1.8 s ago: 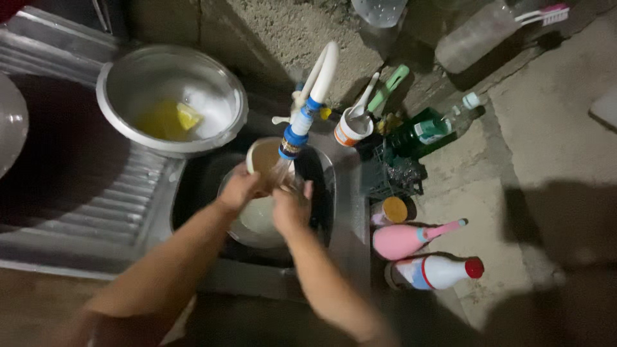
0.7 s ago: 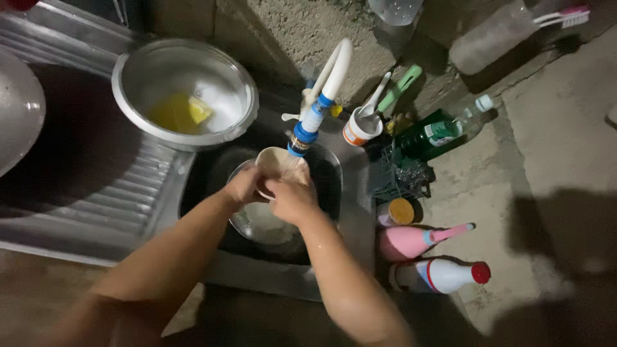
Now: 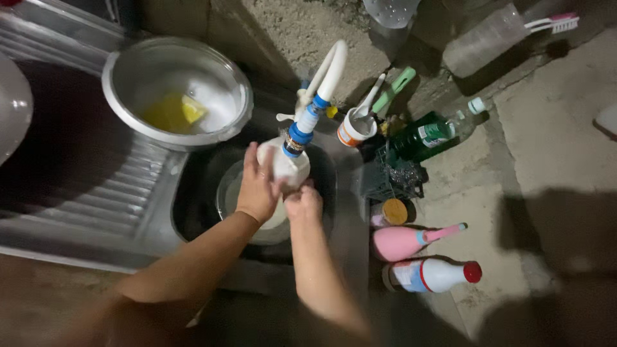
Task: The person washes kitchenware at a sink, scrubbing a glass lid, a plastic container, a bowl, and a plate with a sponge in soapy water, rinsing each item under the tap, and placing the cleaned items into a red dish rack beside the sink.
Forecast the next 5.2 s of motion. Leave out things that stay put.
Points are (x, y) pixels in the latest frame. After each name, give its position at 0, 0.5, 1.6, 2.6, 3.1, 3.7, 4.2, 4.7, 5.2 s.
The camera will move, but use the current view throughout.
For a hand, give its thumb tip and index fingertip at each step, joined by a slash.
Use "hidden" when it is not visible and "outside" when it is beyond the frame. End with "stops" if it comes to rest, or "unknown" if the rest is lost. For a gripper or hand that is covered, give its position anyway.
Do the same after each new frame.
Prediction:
white squarish bowl: (284, 164) (278, 162) (270, 172) (272, 160) (274, 164) (270, 167) (275, 174) (273, 158) (278, 156)
left hand: (283, 175)/(269, 147) (281, 162)/(259, 144) (251, 168)/(265, 154) (263, 167)/(279, 171) (259, 164)/(262, 152) (250, 159)/(258, 154) (251, 158)/(262, 169) (260, 151)/(273, 151) (253, 154)/(257, 150)
right hand: (307, 177)/(302, 169) (288, 170)/(288, 171) (262, 198)/(268, 168) (266, 167)/(270, 164) (264, 190)/(265, 186) (260, 197)/(271, 171) (302, 156)/(292, 158) (277, 190)/(279, 187) (279, 188)/(273, 181)

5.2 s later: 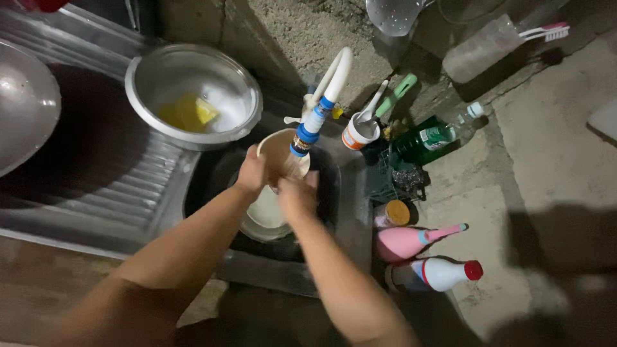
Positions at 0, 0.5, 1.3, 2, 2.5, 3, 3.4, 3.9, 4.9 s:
white squarish bowl: (283, 156) (276, 158) (272, 172) (275, 188) (271, 165) (285, 177) (275, 202) outside hidden
left hand: (259, 154)/(263, 151) (260, 158)/(258, 156) (249, 161)/(263, 164) (247, 163)/(273, 171) (233, 160)/(260, 171) (247, 177)/(263, 177) (261, 178)/(276, 190) (97, 30)/outside outside
right hand: (285, 186)/(278, 180) (278, 193)/(275, 185) (271, 210)/(270, 204) (282, 216)/(280, 218) (280, 179)/(281, 174) (307, 188)/(299, 177) (298, 200)/(290, 191) (206, 68)/(208, 50) outside

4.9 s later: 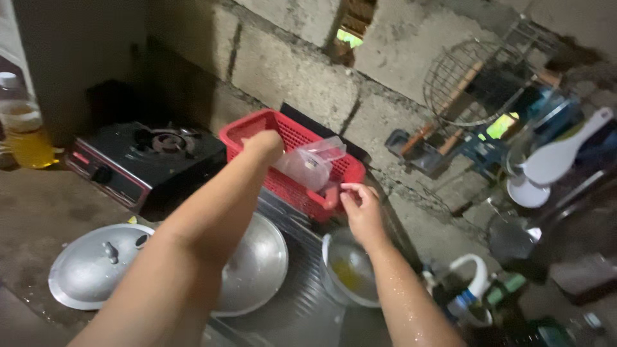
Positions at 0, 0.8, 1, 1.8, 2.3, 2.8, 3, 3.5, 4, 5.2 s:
round beige bowl: hidden hidden hidden outside (400, 344) (396, 326) (388, 334) (391, 326) (389, 335) outside
left hand: (278, 149)/(274, 137) (322, 159)/(326, 144) (379, 214)/(387, 203) outside (404, 332)/(395, 313) (406, 338)/(390, 311) (384, 327)/(382, 330) (381, 322)/(379, 321) (395, 321)/(392, 321) outside/(386, 345)
right hand: (345, 197)/(346, 188) (382, 313)/(375, 308) (372, 330)/(364, 322) outside outside outside/(400, 345) outside outside (395, 336)/(393, 334) outside

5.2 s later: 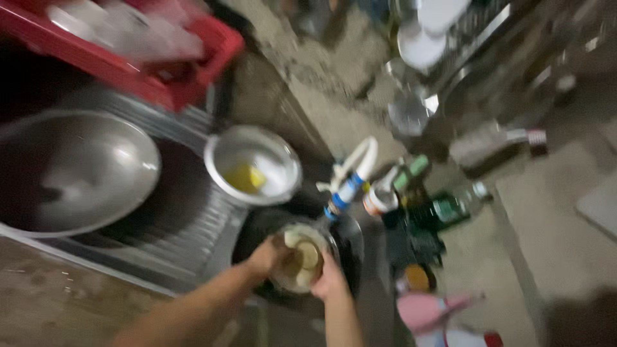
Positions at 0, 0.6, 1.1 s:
round beige bowl: (300, 257) (240, 105) outside
left hand: (293, 248)/(295, 242) (227, 116)/(212, 69) outside
right hand: (325, 247)/(308, 248) (269, 119)/(263, 116) (105, 0)/outside

